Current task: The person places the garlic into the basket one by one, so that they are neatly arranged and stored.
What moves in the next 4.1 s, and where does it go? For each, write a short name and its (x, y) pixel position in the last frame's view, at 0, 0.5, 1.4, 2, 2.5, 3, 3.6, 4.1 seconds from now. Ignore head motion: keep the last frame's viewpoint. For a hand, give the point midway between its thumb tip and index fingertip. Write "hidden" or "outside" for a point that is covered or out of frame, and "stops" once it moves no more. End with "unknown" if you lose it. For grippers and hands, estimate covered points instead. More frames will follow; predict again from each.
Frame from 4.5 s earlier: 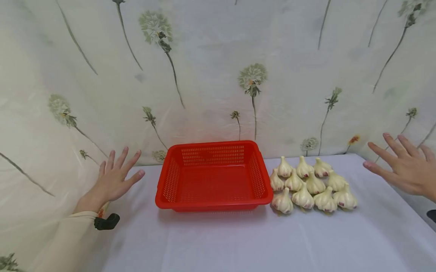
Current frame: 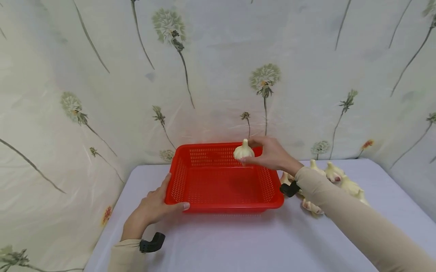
white garlic bulb: (244, 152) (223, 153) (204, 160) (199, 167) stops
right hand: (249, 152) (228, 152) (210, 159) (207, 167) (205, 165) (204, 166) (204, 164) (221, 154)

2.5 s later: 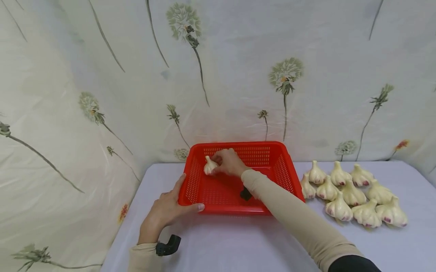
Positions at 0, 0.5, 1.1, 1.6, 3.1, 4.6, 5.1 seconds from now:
white garlic bulb: (339, 209) (339, 209) (339, 209) (339, 209) (339, 209) (333, 211) (325, 183)
right hand: (219, 165) (218, 166) (219, 164) (237, 155) (344, 200) (337, 213) (331, 185)

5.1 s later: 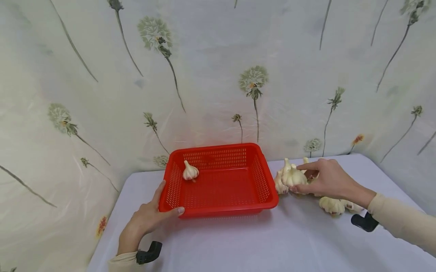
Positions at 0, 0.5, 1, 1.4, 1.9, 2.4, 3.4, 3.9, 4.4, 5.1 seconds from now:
white garlic bulb: (294, 178) (261, 160) (232, 151) (217, 154) (207, 164) (204, 170) stops
right hand: (299, 178) (270, 160) (240, 151) (225, 155) (215, 164) (215, 168) (215, 168) (216, 168) (226, 160) (276, 150)

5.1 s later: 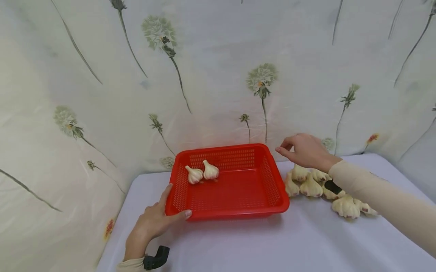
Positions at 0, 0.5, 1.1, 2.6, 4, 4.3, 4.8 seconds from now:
white garlic bulb: (346, 207) (346, 207) (346, 207) (337, 205) (301, 154) (279, 149) (252, 147)
right hand: (285, 151) (339, 168) (358, 200) (345, 208) (311, 158) (289, 152) (262, 148)

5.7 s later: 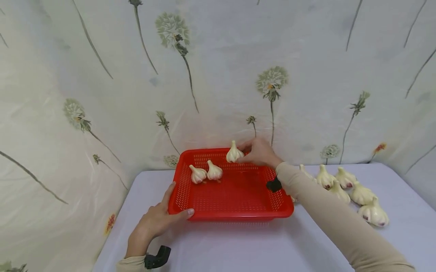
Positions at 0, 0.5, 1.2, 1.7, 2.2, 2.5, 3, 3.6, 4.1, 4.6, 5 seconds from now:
white garlic bulb: (234, 154) (231, 164) (232, 171) stops
right hand: (244, 156) (240, 164) (241, 172) (241, 173) (240, 172) (243, 174) (261, 167) (302, 166) (352, 180) (380, 204) (377, 212)

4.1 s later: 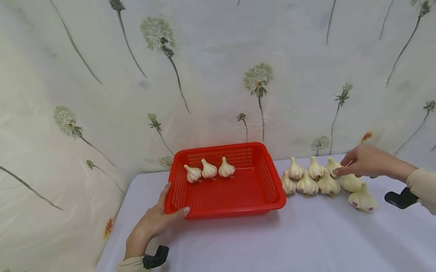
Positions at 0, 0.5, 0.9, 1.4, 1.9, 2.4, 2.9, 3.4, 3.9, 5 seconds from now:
white garlic bulb: (362, 199) (362, 199) (362, 200) (361, 200) (359, 186) (326, 166) (289, 148) (259, 147) (248, 152) (245, 161)
right hand: (341, 170) (370, 193) (368, 200) (367, 199) (364, 184) (330, 163) (294, 149) (268, 150) (260, 152) (254, 162)

